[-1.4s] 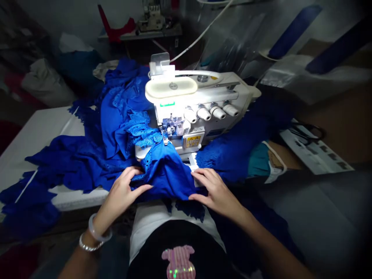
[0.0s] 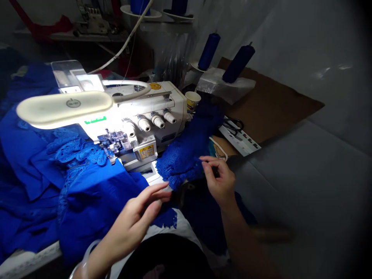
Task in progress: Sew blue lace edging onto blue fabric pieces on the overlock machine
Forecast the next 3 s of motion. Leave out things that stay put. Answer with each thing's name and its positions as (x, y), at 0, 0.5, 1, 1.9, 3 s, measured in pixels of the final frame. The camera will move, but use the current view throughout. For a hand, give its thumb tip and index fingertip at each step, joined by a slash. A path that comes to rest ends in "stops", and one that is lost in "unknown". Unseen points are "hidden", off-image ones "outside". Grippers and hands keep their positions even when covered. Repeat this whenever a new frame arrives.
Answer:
blue fabric piece: (96, 198) (96, 198) (96, 198) (105, 201) (107, 197)
blue lace strip: (183, 167) (135, 158) (112, 214) (114, 185) (117, 180)
left hand: (159, 197)/(169, 182) (115, 160)/(118, 148) (100, 201)/(100, 191) (98, 177)/(107, 169) (117, 180)/(118, 162)
right hand: (203, 165)/(203, 169) outside (107, 242)/(109, 244) (121, 193)/(114, 174) (122, 188)/(120, 159)

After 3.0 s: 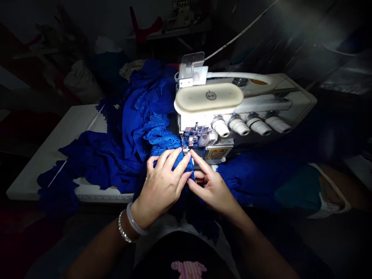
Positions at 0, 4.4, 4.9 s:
blue fabric piece: (177, 182) (167, 175) (167, 175)
smartphone: hidden outside (184, 231)
left hand: (188, 172)/(191, 155) (211, 246)/(210, 228) (163, 223)/(196, 222)
right hand: (188, 180)/(190, 152) outside (196, 273)/(201, 235)

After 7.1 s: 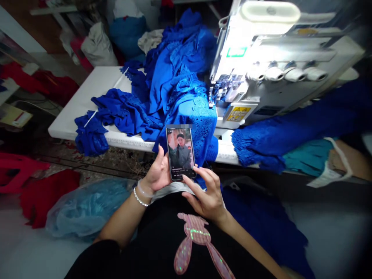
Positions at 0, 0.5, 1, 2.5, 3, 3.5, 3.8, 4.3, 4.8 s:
blue fabric piece: (195, 120) (195, 120) (195, 120) (195, 120) (195, 120) (197, 123) (199, 119) (203, 127) (202, 107)
blue lace strip: (203, 126) (203, 126) (203, 126) (203, 126) (203, 126) (202, 123) (206, 121) (209, 130) (206, 116)
smartphone: (181, 153) (182, 154) (182, 154) (288, 233) hidden hidden hidden hidden hidden
left hand: (162, 145)/(186, 145) (162, 145)/(188, 146) (162, 145)/(187, 145) (247, 201)/(249, 198) (200, 156)/(200, 155) (188, 135)/(199, 134) (188, 134)/(202, 134) (205, 120)/(219, 111) (206, 114)/(215, 112)
right hand: (186, 190)/(185, 177) (185, 189)/(185, 174) (199, 189)/(201, 174) (288, 225)/(282, 220) unknown

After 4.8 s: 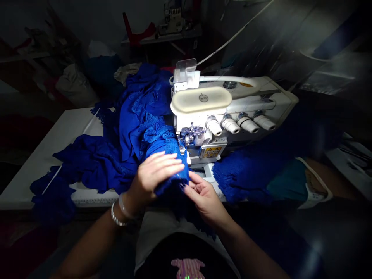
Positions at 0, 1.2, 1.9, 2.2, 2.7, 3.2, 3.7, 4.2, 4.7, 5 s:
blue fabric piece: (169, 170) (168, 171) (170, 172) (168, 162) (171, 162) (168, 166) (169, 170) (173, 184) (174, 187) (173, 182)
blue lace strip: (177, 174) (175, 170) (180, 173) (179, 166) (182, 167) (177, 170) (177, 174) (183, 190) (184, 193) (184, 189)
left hand: (174, 180)/(185, 170) (168, 175)/(175, 161) (170, 176)/(179, 167) (179, 204)/(191, 197) (182, 203)/(191, 200) (171, 175)/(177, 168) (174, 185)/(185, 179) (189, 251)/(199, 253) (193, 266)/(207, 268) (192, 266)/(204, 269)
right hand: (180, 187)/(174, 174) (183, 179)/(182, 179) (187, 191)/(178, 177) (190, 182)/(179, 167) (187, 182)/(177, 172) (181, 181)/(179, 182) (183, 220)/(181, 220) (198, 260)/(195, 245) (204, 268)/(201, 225) (204, 264)/(195, 247)

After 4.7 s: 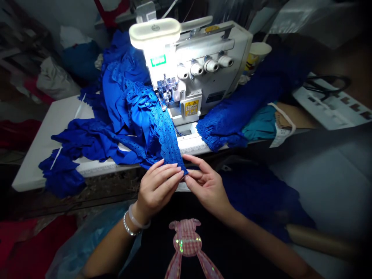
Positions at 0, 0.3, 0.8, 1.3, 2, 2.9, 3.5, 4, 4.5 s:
blue fabric piece: (154, 128) (152, 124) (154, 124) (150, 119) (148, 115) (154, 120) (150, 113) (148, 106) (147, 100)
blue lace strip: (166, 136) (164, 131) (164, 137) (158, 134) (154, 129) (163, 138) (161, 124) (157, 121) (156, 116)
left hand: (176, 181)/(184, 175) (174, 179)/(182, 176) (160, 129)/(165, 122) (164, 133)/(166, 127) (164, 153)/(164, 137) (160, 132)/(170, 129) (152, 127)/(164, 120) (155, 121)/(162, 113) (160, 117)/(166, 112)
right hand: (182, 177)/(181, 156) (183, 176)/(174, 165) (174, 202)/(163, 176) (167, 182)/(155, 176) (132, 164)/(125, 164) (184, 181)/(172, 182) (177, 147)/(167, 146) (171, 141)/(161, 140) (168, 139)/(156, 138)

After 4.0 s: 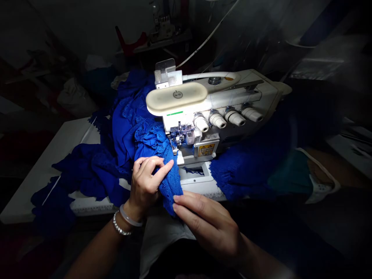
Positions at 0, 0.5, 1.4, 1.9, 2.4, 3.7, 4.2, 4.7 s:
blue fabric piece: (158, 155) (158, 150) (156, 151) (153, 145) (148, 158) (145, 143) (140, 127) (132, 126)
blue lace strip: (169, 174) (167, 171) (162, 147) (156, 136) (153, 151) (148, 147) (149, 131) (142, 132)
blue fabric piece with lace trim: (108, 180) (108, 180) (108, 180) (108, 180) (108, 180) (108, 180) (108, 180) (163, 200)
left hand: (164, 170)/(173, 161) (171, 167)/(178, 161) (166, 171)/(177, 165) (161, 163)/(174, 158) (145, 151)/(151, 144) (126, 127)/(128, 118) (135, 111)/(134, 98) (112, 178)/(126, 170)
right hand: (187, 216)/(173, 208) (183, 223)/(167, 213) (186, 190)/(176, 184) (178, 167)/(174, 162) (152, 176)/(152, 161) unknown

